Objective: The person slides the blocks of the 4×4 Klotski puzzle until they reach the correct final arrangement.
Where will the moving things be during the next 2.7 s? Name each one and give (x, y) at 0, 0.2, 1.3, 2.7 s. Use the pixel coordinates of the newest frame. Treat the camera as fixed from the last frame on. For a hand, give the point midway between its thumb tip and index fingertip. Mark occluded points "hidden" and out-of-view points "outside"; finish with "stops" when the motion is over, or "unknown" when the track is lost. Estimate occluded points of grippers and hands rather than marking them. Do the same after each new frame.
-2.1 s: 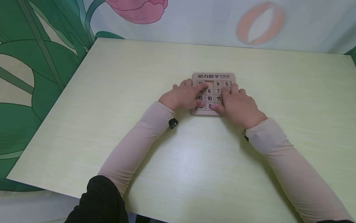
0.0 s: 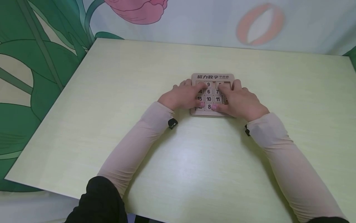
right hand: (213, 97) (211, 98) (216, 97) (221, 87)

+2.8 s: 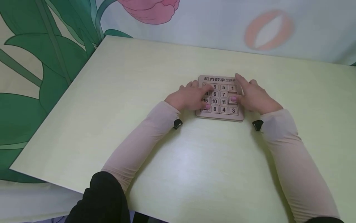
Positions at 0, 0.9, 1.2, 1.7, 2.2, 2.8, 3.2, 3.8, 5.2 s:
wooden number tile 3: (234, 111) (233, 111) (233, 105) stops
wooden number tile 4: (224, 110) (224, 110) (224, 110) (224, 110) (228, 111) (234, 111) stops
wooden number tile 8: (215, 109) (215, 109) (215, 109) (215, 109) (215, 109) (215, 109) (221, 110) (225, 111) (225, 111)
wooden number tile 12: (206, 109) (206, 109) (206, 109) (206, 109) (206, 109) (206, 109) (207, 109) (209, 110) (216, 111)
wooden number tile 15: (206, 101) (206, 101) (206, 101) (206, 101) (206, 101) (206, 101) (206, 101) (206, 101) (205, 110)

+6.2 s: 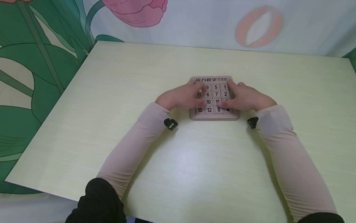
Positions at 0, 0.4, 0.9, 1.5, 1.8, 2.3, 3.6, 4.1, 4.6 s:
wooden number tile 9: (207, 87) (207, 88) (199, 88) hidden hidden hidden hidden (198, 89) (198, 89)
wooden number tile 5: (216, 87) (216, 87) (216, 87) (207, 88) stops
wooden number tile 1: (225, 87) (225, 87) (225, 87) (225, 87) (225, 87) (215, 87) stops
left hand: (204, 99) (208, 96) (200, 99) (199, 97) (200, 97) (199, 97) (198, 97) (197, 97) (194, 97)
right hand: (219, 92) (218, 92) (217, 91) (205, 97) (203, 100) (197, 101) (209, 108) (217, 110) (220, 106)

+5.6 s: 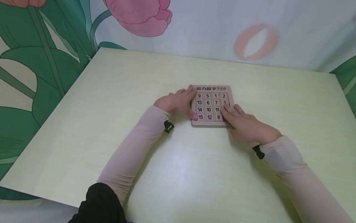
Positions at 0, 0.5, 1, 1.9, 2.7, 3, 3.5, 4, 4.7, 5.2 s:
wooden number tile 14: (200, 110) (200, 110) (200, 110) (200, 110) (200, 111) (200, 117) stops
right hand: (222, 118) (221, 125) (218, 123) (205, 123) (199, 118) (201, 123) (198, 111) (197, 111) (194, 113) (193, 109)

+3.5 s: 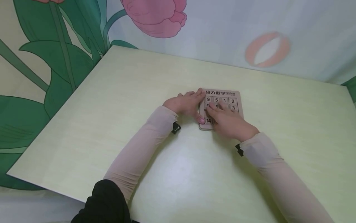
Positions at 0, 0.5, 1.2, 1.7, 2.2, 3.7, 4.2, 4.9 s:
wooden number tile 5: (216, 100) (216, 100) (216, 100) (216, 99) (208, 100) stops
wooden number tile 1: (225, 100) (225, 100) (225, 100) (225, 100) (225, 100) (217, 100) stops
wooden number tile 2: (233, 101) (233, 101) (233, 101) (233, 101) (233, 101) (233, 101) (232, 101) (224, 100)
right hand: (207, 115) (206, 114) (203, 116) (202, 112) (201, 107) (209, 108) (215, 108) (211, 114)

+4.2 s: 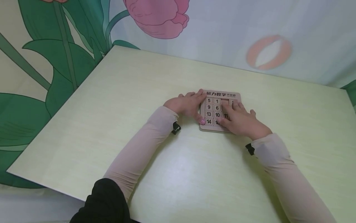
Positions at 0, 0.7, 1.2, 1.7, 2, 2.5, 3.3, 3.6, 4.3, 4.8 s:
wooden number tile 2: (233, 103) (225, 101) stops

